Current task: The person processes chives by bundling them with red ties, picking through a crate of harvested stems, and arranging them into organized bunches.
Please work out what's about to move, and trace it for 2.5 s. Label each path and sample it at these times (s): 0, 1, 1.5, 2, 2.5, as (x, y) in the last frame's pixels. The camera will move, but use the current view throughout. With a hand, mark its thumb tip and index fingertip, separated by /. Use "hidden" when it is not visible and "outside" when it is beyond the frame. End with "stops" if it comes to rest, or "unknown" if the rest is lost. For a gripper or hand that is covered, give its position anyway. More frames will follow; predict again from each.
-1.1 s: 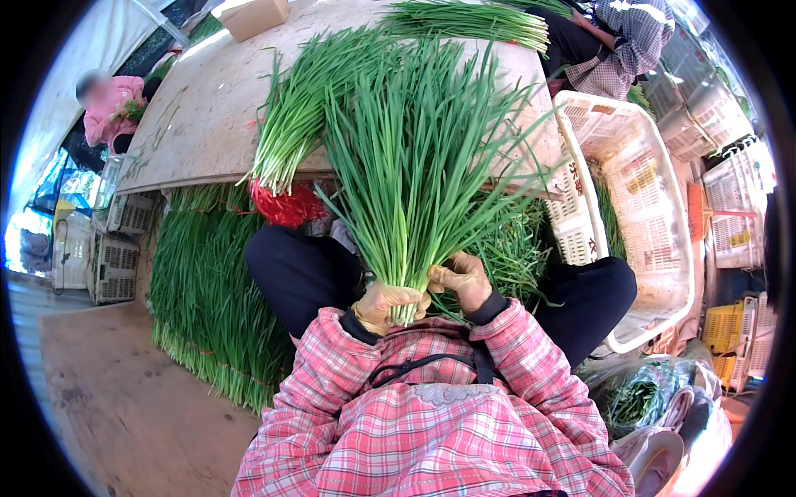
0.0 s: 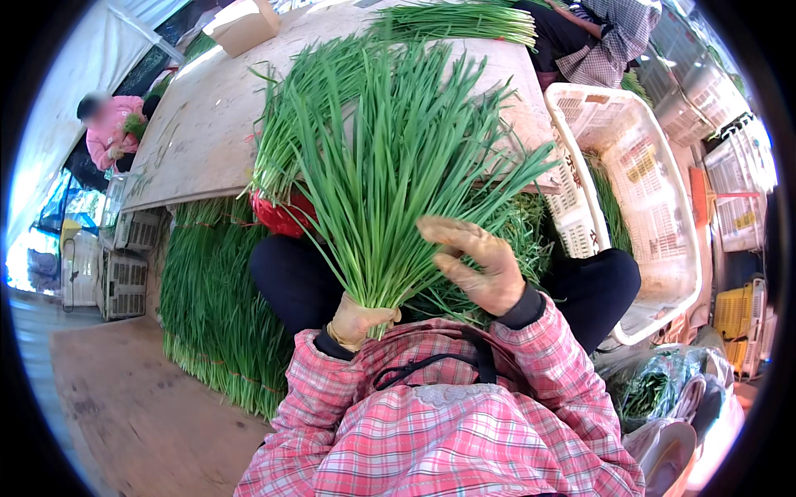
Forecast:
bunch of green chives: (398, 193) (394, 193) (416, 181) (452, 208) (452, 217)
left hand: (395, 314)/(401, 286) (395, 311)/(394, 289) (394, 307)/(398, 280) (355, 281)/(356, 245) (352, 282)/(362, 241)
right hand: (436, 266)/(430, 240) (423, 276)/(409, 250) (425, 226)/(424, 232) (485, 273)/(482, 273) (470, 290)/(461, 273)

